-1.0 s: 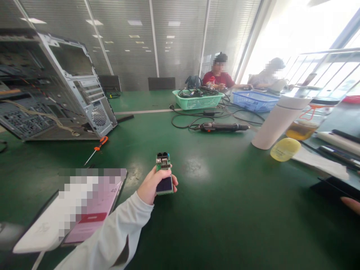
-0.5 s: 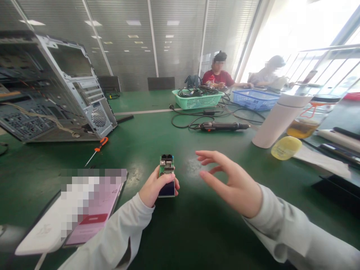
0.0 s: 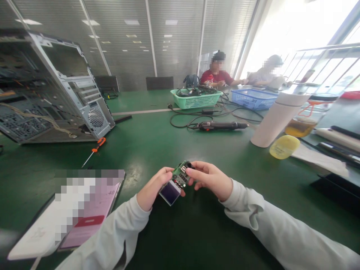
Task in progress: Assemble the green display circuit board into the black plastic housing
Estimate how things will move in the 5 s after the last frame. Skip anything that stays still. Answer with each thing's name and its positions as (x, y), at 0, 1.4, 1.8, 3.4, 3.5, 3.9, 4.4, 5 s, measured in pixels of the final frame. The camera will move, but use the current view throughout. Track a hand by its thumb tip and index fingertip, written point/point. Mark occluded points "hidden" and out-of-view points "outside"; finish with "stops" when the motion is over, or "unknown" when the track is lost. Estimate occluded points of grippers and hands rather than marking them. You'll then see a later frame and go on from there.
green display circuit board: (176, 183) (184, 173) (188, 174) hidden hidden hidden (281, 170) (187, 174)
black plastic housing: (339, 192) (339, 192) (339, 192) (339, 192) (339, 192) (297, 182) (282, 179) (189, 177)
left hand: (177, 172)/(180, 176) (178, 176)/(173, 164) (180, 183)/(176, 167) (179, 184)/(182, 174) (179, 184)/(182, 174) (178, 185)/(182, 174) (179, 184)/(181, 174) (174, 170)/(174, 166)
right hand: (181, 172)/(182, 171) (192, 173)/(188, 159) (186, 180)/(185, 168) unknown

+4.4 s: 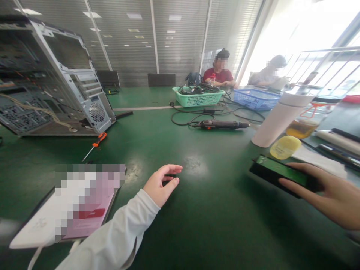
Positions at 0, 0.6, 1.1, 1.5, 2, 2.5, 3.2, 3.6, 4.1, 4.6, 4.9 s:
green display circuit board: (281, 170) (187, 171) (191, 164) (190, 162) (190, 180) (186, 174) (190, 181) (193, 169) (193, 173) stops
black plastic housing: (281, 178) (190, 174) (192, 171) (192, 171) (193, 179) (190, 178) (192, 173) (196, 171) (195, 175) (196, 180) (193, 184)
left hand: (179, 180)/(182, 170) (175, 166)/(174, 162) (179, 179)/(178, 155) (178, 172)/(176, 157) (180, 168)/(178, 171) (169, 162)/(177, 179) (177, 168)/(175, 168) (183, 185)/(179, 169) (183, 182)/(180, 171) (179, 173)/(179, 171) (178, 171)/(177, 171)
right hand: (279, 179)/(285, 167) (192, 180)/(191, 164) (196, 172)/(197, 160) (198, 170)/(203, 163) (199, 168)/(197, 183) (202, 165)/(199, 188) (202, 160)/(197, 167) (200, 173)/(199, 151) (196, 182)/(198, 165) (195, 181)/(196, 166) (199, 177)/(195, 170)

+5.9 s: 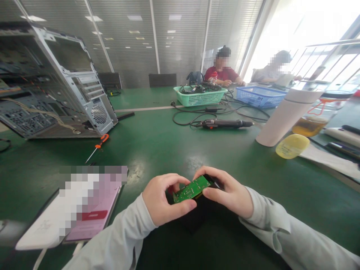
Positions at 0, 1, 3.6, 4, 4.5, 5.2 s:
green display circuit board: (191, 190) (167, 164) (168, 163) (177, 165) (188, 184) (185, 186)
black plastic housing: (197, 201) (205, 156) outside stops
left hand: (194, 201)/(191, 189) (161, 159)/(175, 166) (165, 160)/(181, 166) (172, 161)/(178, 166) (182, 179)/(187, 179) (185, 183)/(186, 176)
right hand: (201, 189)/(196, 185) (213, 154)/(210, 153) (293, 184)/(295, 158) (202, 175)/(198, 148) (191, 195)/(188, 167) (193, 191)/(187, 178)

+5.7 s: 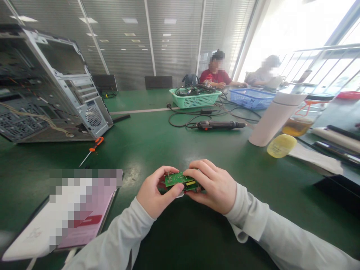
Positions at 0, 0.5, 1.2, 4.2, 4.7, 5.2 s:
green display circuit board: (181, 181) (186, 183) (186, 179) hidden (274, 169) (186, 168)
black plastic housing: (338, 193) (338, 193) (338, 193) hidden (274, 177) (187, 173)
left hand: (181, 184)/(178, 175) (186, 192)/(183, 174) (182, 188)/(176, 160) (174, 184)/(175, 167) (172, 181)/(175, 167) (174, 179)/(169, 159)
right hand: (188, 186)/(185, 175) (193, 187)/(182, 168) (187, 186)/(187, 172) unknown

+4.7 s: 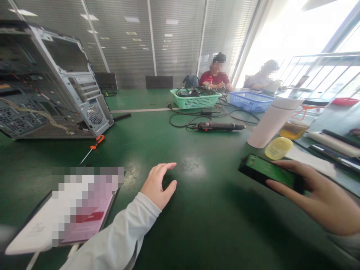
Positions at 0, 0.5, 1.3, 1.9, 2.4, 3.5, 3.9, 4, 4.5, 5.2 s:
green display circuit board: (271, 170) (187, 167) (185, 174) (184, 179) (186, 179) (189, 173) (190, 173) (189, 173) (187, 174) (186, 184)
black plastic housing: (271, 177) (190, 171) (190, 172) (190, 180) (191, 176) (194, 173) (194, 174) (194, 174) (193, 182) (194, 199)
left hand: (173, 180)/(176, 166) (175, 178)/(171, 158) (176, 175)/(175, 162) (165, 167)/(168, 188) (172, 166)/(176, 169) (179, 180)/(177, 168) (178, 178)/(176, 170) (179, 177)/(176, 170) (176, 173)/(173, 170) (183, 187)/(183, 188)
right hand: (269, 179)/(274, 165) (188, 176)/(189, 162) (193, 171)/(198, 167) (193, 169)/(199, 193) (197, 162)/(192, 178) (190, 181)/(192, 166) (190, 183)/(193, 166) (190, 183)/(192, 167) (191, 182)/(189, 170) (190, 191)/(186, 181)

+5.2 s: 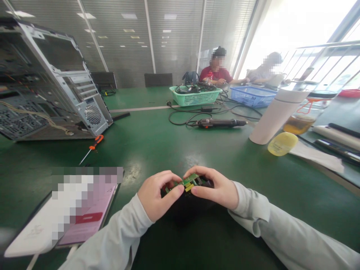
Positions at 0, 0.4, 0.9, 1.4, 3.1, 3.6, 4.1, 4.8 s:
green display circuit board: (186, 184) (169, 168) (161, 164) (161, 165) (163, 165) (169, 169) (180, 182) (183, 183)
black plastic housing: (191, 200) (195, 207) (199, 174) (198, 164) (323, 188) stops
left hand: (182, 186)/(183, 188) (162, 163)/(166, 173) (158, 163)/(172, 168) (158, 164)/(172, 169) (158, 162)/(172, 169) (167, 165)/(176, 174) (174, 171)/(174, 189) (185, 191)/(181, 177)
right hand: (189, 190)/(185, 180) (191, 190)/(183, 170) (198, 159)/(197, 172) (201, 166)/(184, 171) unknown

